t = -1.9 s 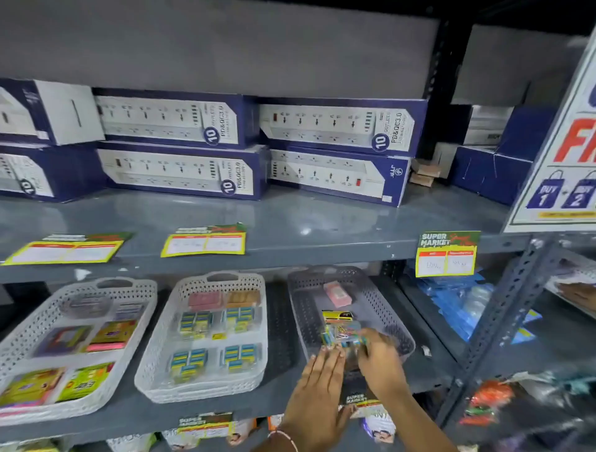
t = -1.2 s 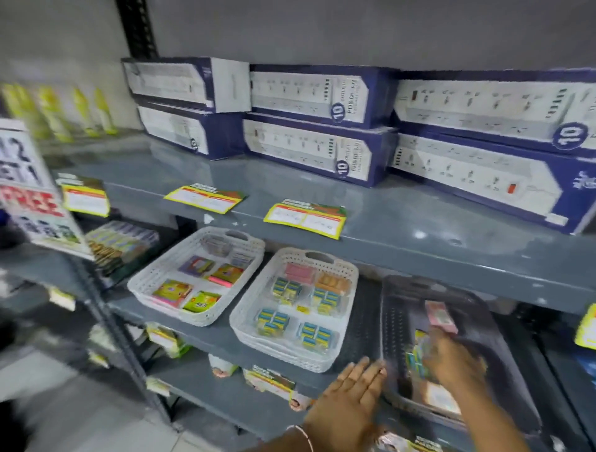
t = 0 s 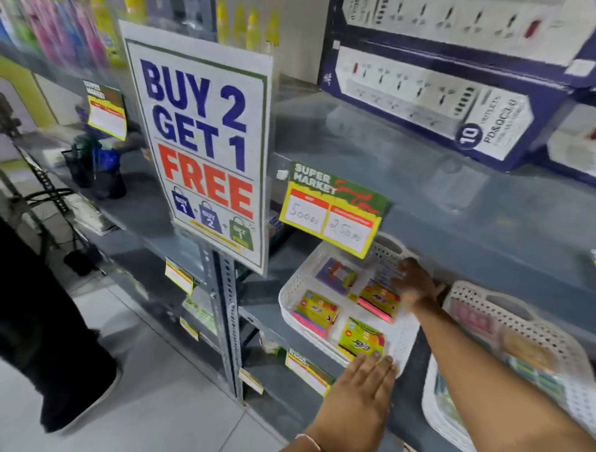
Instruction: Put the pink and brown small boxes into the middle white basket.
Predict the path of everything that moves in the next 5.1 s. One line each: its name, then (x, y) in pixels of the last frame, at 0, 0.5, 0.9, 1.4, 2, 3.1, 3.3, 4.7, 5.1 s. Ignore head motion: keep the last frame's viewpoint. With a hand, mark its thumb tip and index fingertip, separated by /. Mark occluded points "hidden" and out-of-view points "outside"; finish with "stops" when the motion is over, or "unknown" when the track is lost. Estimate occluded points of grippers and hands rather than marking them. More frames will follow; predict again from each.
small pink box: outside outside outside outside outside outside outside (488, 324) (486, 318)
small brown box: hidden hidden hidden hidden outside outside outside (585, 372) (529, 344)
left hand: (385, 409)/(389, 373) (384, 404)/(387, 370) (388, 403)/(389, 370) (423, 417)/(415, 367) outside outside outside (486, 339)/(491, 314) (493, 313)/(487, 307)
right hand: (393, 282)/(394, 278) (402, 282)/(397, 274) (408, 275)/(401, 269) (416, 292)/(426, 285) outside outside outside (583, 393)/(581, 362) (551, 354)/(547, 343)

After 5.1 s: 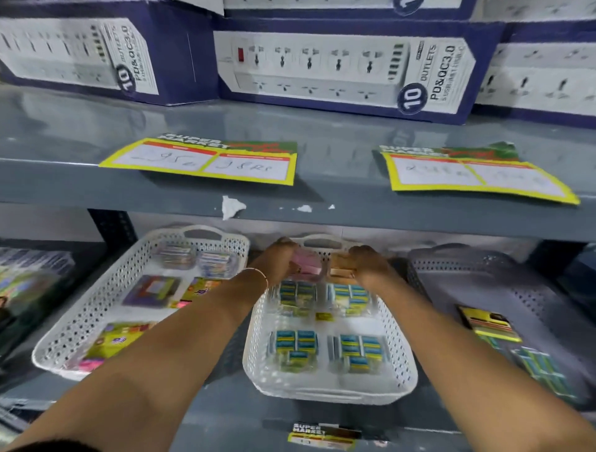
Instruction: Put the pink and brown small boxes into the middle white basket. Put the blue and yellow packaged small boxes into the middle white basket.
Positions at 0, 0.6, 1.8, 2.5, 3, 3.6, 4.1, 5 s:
blue and yellow packet: (492, 343) (492, 343) (500, 358) (330, 323) (299, 336) (304, 341) (307, 347) (297, 344)
blue and yellow packet: (543, 371) (543, 371) (536, 371) (463, 330) (357, 342) (345, 344) (343, 347) (360, 345)
left hand: (298, 255)/(297, 252) (304, 272)/(301, 251) (520, 367)/(476, 336) (317, 327)/(309, 314) (287, 320)/(284, 315) (310, 374)/(308, 319) (294, 376)/(295, 335) outside/(538, 433)
right hand: (355, 267)/(352, 260) (358, 269)/(354, 257) (572, 372)/(556, 358) (466, 349)/(471, 332) (370, 327)/(352, 319) (352, 365)/(345, 325) (364, 378)/(355, 349) (480, 322)/(496, 306)

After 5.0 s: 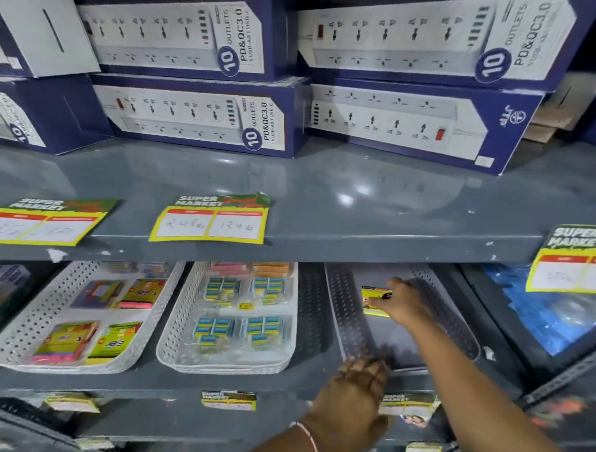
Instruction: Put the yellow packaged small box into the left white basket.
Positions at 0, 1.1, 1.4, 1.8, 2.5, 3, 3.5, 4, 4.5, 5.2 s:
yellow packet with black print: (376, 301) (176, 311) (117, 334) (121, 338) (111, 338) (112, 335) (99, 338) stops
left hand: (390, 437)/(379, 385) (97, 388)/(94, 357) (78, 396)/(90, 372) (76, 392)/(93, 368) (72, 396)/(92, 373) (74, 405)/(93, 380) (61, 328)/(50, 328) (84, 338)/(73, 325) (101, 290)/(94, 302) (57, 363)/(86, 323)
right hand: (368, 303)/(388, 288) (167, 314)/(175, 297) (114, 322)/(119, 311) (129, 325)/(138, 310) (111, 347)/(114, 324) (119, 342)/(121, 320) (93, 358)/(116, 319) (97, 313)/(119, 300) (113, 304)/(120, 299) (95, 365)/(118, 328)

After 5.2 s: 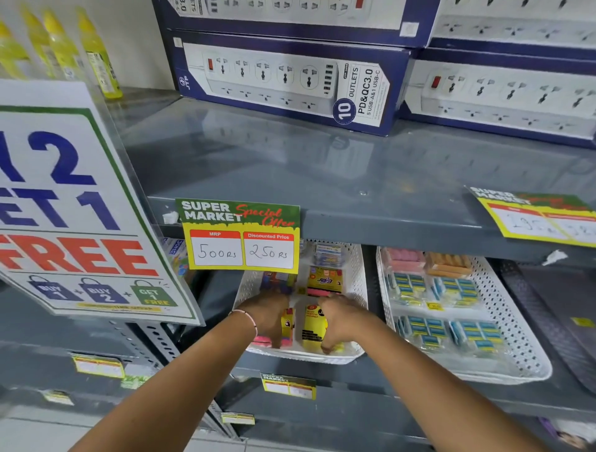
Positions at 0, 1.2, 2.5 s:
left hand: (280, 347)/(286, 307) (280, 351)/(282, 314) (485, 428)/(451, 368)
right hand: (323, 354)/(323, 316) (325, 305)/(319, 269) (481, 370)/(463, 321)

